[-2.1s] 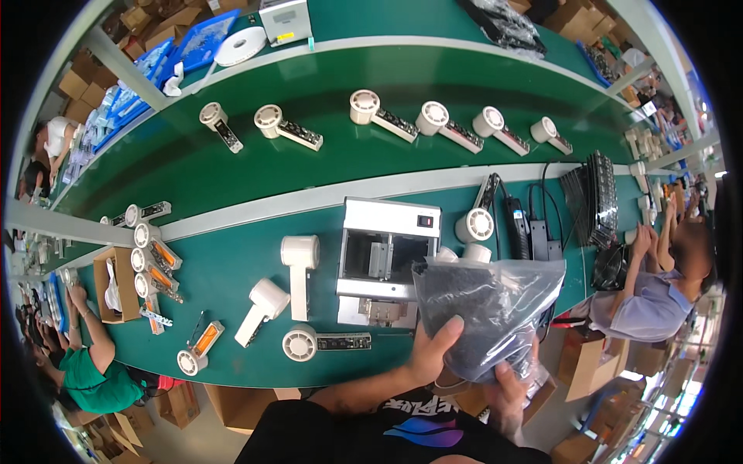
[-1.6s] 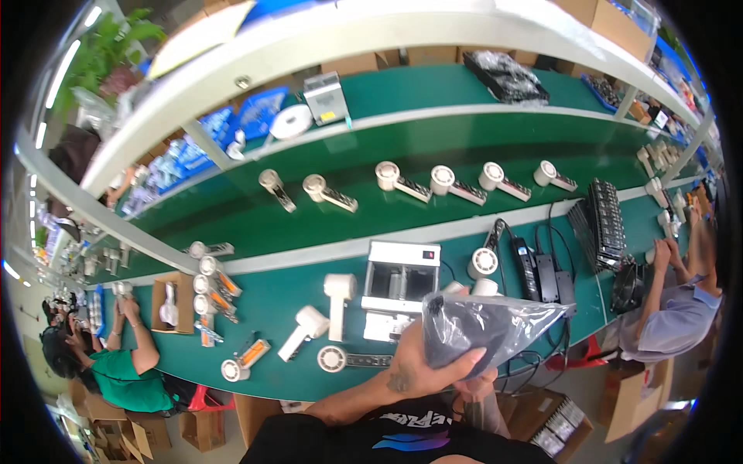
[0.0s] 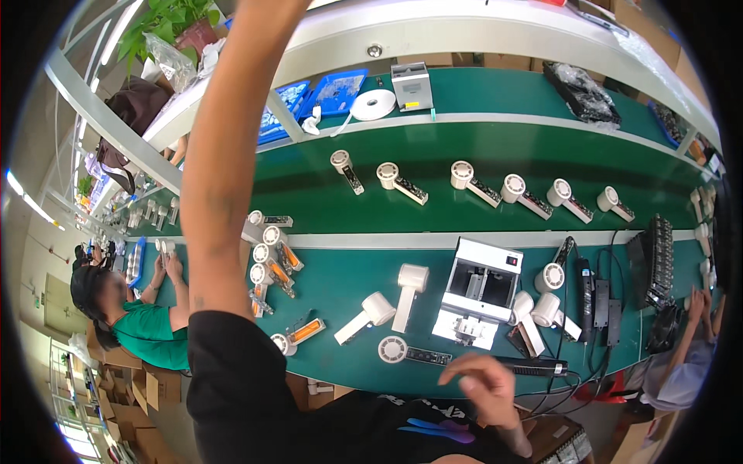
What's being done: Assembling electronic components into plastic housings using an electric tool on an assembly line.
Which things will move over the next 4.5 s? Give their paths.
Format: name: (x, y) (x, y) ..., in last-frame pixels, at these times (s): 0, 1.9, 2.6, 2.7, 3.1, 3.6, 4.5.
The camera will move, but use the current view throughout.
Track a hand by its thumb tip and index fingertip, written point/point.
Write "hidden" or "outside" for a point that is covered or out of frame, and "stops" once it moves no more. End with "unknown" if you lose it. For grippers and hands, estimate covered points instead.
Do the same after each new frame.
black electric screwdriver: (528, 367) (528, 367) (528, 367) (528, 367) (544, 400) (558, 418) (502, 360)
white handheld fan housing with circuit board: (346, 171) (346, 171) (340, 279) (346, 287) (336, 292) (342, 299) (342, 299)
right hand: (468, 379)/(460, 368) (477, 397)/(477, 390) (530, 371)/(552, 378) (533, 357)/(565, 375) (560, 404)/(579, 390) (600, 448)/(592, 391) (520, 397)/(501, 317)

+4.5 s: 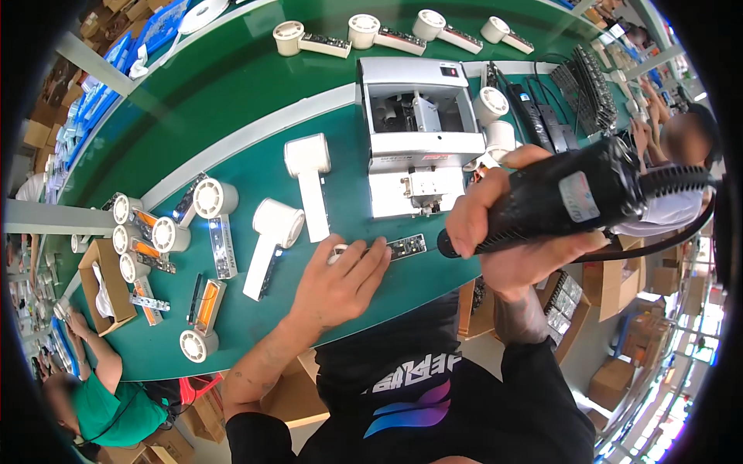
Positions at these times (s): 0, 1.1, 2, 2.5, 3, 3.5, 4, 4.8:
black electric screwdriver: (543, 202) (554, 234) (472, 174) (471, 183) (462, 184) (525, 204) (525, 142) (477, 226)
left hand: (372, 270)/(380, 250) (376, 267)/(385, 253) (375, 275)/(365, 225) (373, 274)/(366, 230) stops
right hand: (611, 248)/(495, 137) (624, 272)/(531, 179) (550, 239)/(388, 144) (551, 247)/(386, 153) (533, 247)/(385, 165) (598, 245)/(452, 159) (600, 211)/(458, 106) (545, 278)/(394, 206)

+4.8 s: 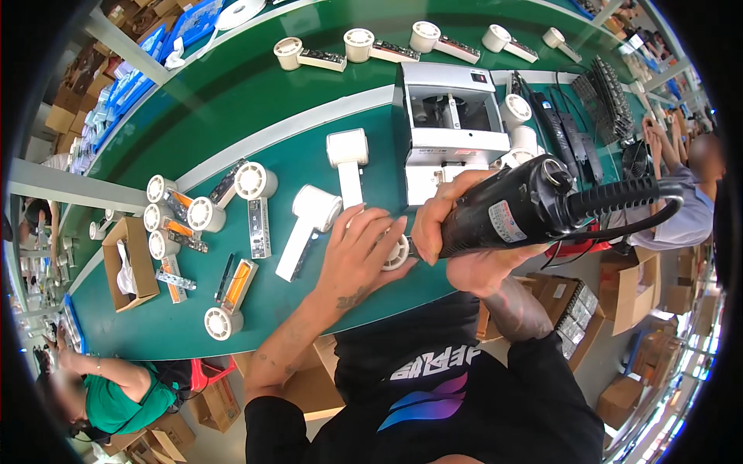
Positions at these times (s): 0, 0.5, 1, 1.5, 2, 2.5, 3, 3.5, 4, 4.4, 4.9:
black electric screwdriver: (505, 211) (574, 247) (558, 275) (621, 198) (563, 174) (550, 204) (544, 203) (537, 230) (547, 134) (556, 204) (550, 245)
white handheld fan housing with circuit board: (412, 248) (408, 264) (241, 98) (232, 105) stops
white handheld fan housing with circuit board: (308, 56) (308, 56) (308, 56) (263, 65) (395, 262) (405, 261) (405, 262) (406, 261) (409, 252) stops
left hand: (404, 260)/(403, 223) (385, 271)/(385, 242) (234, 119)/(226, 87) (245, 87)/(243, 59) (374, 287)/(358, 247) (414, 271)/(416, 251) (413, 271)/(415, 251) (413, 271)/(414, 250) (416, 265)/(418, 241) stops
right hand: (564, 250)/(434, 191) (569, 289)/(539, 231) (567, 311)/(544, 238) (663, 259)/(589, 141) (612, 217)/(515, 128) (597, 245)/(510, 161) (595, 244)/(510, 169) (574, 272)/(501, 198) (585, 193)/(481, 106) (606, 246)/(515, 166) (584, 290)/(519, 215)

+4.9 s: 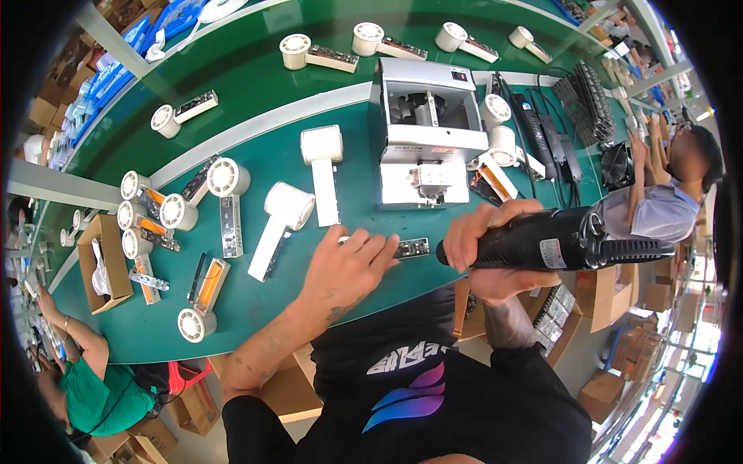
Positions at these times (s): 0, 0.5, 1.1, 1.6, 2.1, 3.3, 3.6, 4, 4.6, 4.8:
black electric screwdriver: (528, 242) (575, 175) (489, 179) (466, 194) (577, 152) (494, 216) (488, 237) (558, 254) (527, 250) (529, 257)
white handheld fan housing with circuit board: (383, 249) (396, 244) (387, 251) (388, 249) (393, 250) (387, 253) (386, 253) (370, 277) (217, 109) (217, 109)
white handheld fan housing with circuit board: (316, 55) (316, 55) (316, 55) (316, 55) (316, 55) (316, 55) (316, 55) (316, 55) (316, 55) (281, 72)
left hand: (388, 263)/(392, 239) (403, 259)/(407, 232) (381, 275)/(373, 223) (379, 269)/(377, 228) (378, 269)/(381, 226) (377, 270)/(380, 227) (377, 268)/(379, 223) (342, 284)/(339, 247) (260, 76)/(261, 55) (275, 79)/(281, 69)
right hand: (565, 288)/(496, 211) (626, 237)/(527, 103) (545, 229)/(423, 143) (484, 243)/(397, 188) (621, 215)/(509, 90) (548, 270)/(431, 180) (516, 298)/(420, 216) (567, 288)/(531, 221) (561, 273)/(516, 225) (559, 279)/(517, 231)

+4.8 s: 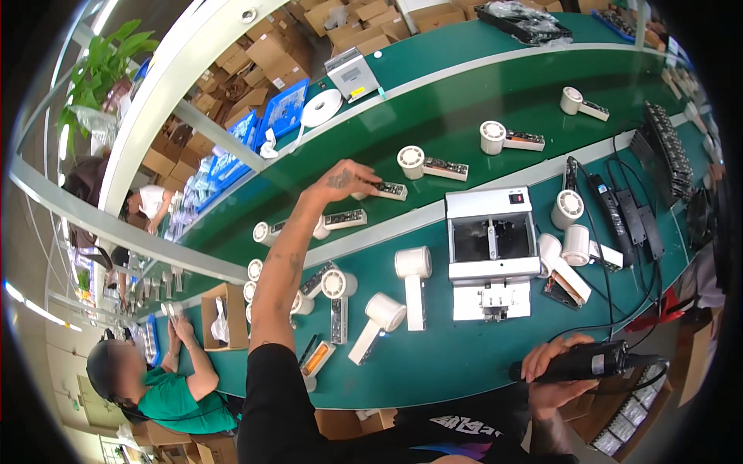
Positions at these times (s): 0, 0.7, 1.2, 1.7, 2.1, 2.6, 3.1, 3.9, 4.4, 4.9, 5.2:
black electric screwdriver: (575, 363) (546, 292) (544, 337) (552, 334) (565, 343) (550, 340) (527, 333) (523, 362) (528, 289) (538, 321) (548, 328)
white handheld fan housing with circuit board: (377, 188) (410, 350) (438, 345) (438, 347) (441, 348) (439, 347) (441, 347) (439, 346) (445, 344) stops
left hand: (374, 192)/(380, 180) (401, 354)/(405, 335) (449, 353)/(448, 341) (452, 358)/(452, 343) (452, 359)/(453, 346) (453, 360)/(455, 344) (453, 359)/(455, 345) (455, 358)/(458, 343) (464, 354)/(463, 338) stops
right hand: (598, 385)/(571, 336) (545, 358)/(500, 238) (578, 386)/(516, 291) (599, 377)/(540, 288) (612, 399)/(553, 297) (594, 410)/(532, 301) (552, 382)/(506, 299) (532, 407)/(511, 325) (529, 351)/(511, 233) (563, 362)/(520, 274) (578, 367)/(531, 281)

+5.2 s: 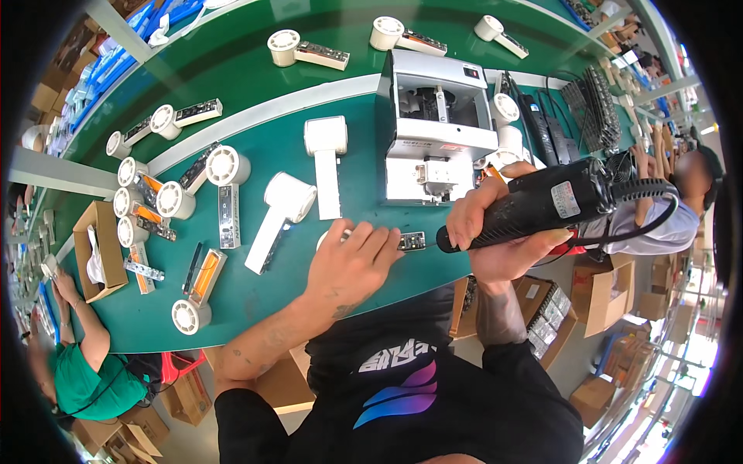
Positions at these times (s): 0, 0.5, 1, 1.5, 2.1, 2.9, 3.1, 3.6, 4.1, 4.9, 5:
black electric screwdriver: (534, 206) (525, 268) (539, 133) (498, 185) (461, 192) (587, 211) (552, 134) (507, 197) (482, 258) (571, 284) (568, 279)
white handheld fan housing with circuit board: (375, 242) (374, 242) (387, 242) (381, 246) (380, 247) (386, 244) (394, 244) (393, 245) (389, 249) (228, 87) (228, 87)
left hand: (392, 256)/(393, 234) (393, 255)/(393, 233) (406, 256)/(400, 228) (376, 273)/(369, 224) (374, 272)/(372, 232) (368, 272)/(377, 224) (375, 274)/(384, 225) (377, 273)/(383, 224) (380, 270)/(382, 226) (224, 85)/(225, 55) (241, 72)/(249, 42)
right hand: (580, 248)/(504, 156) (538, 327)/(497, 231) (581, 186)/(484, 100) (563, 244)/(433, 134) (490, 265)/(394, 169) (633, 272)/(573, 132) (613, 204)/(509, 81) (555, 252)/(445, 148) (466, 336)/(412, 227) (605, 316)/(574, 245) (601, 307)/(569, 242)

